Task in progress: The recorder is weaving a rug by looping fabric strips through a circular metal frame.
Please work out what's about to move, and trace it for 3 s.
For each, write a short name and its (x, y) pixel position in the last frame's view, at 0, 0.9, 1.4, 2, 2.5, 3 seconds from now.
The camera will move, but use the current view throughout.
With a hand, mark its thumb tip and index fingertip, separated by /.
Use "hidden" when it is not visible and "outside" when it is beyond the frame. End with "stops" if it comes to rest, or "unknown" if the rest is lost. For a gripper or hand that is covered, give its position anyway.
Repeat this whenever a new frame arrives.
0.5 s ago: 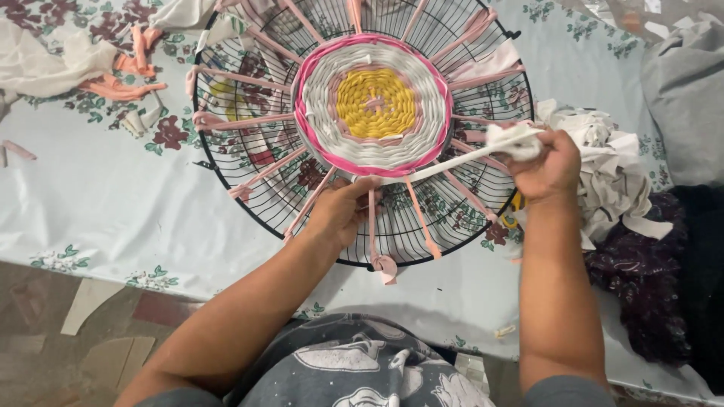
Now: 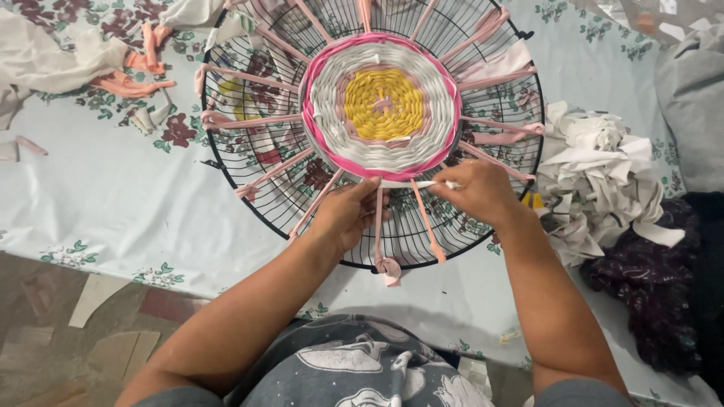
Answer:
white fabric strip: (428, 184) (430, 171) (405, 191) (412, 185) (413, 182) (402, 185)
left hand: (375, 178)/(370, 188) (355, 157)/(350, 162) (336, 156)/(334, 161) (352, 169)/(344, 170) (370, 216)/(364, 193) (357, 171)/(357, 165)
right hand: (435, 187)/(436, 182) (452, 163)/(448, 182) (424, 202)/(426, 213) (436, 185)/(440, 190) (432, 183)/(436, 181) (420, 191)/(422, 192)

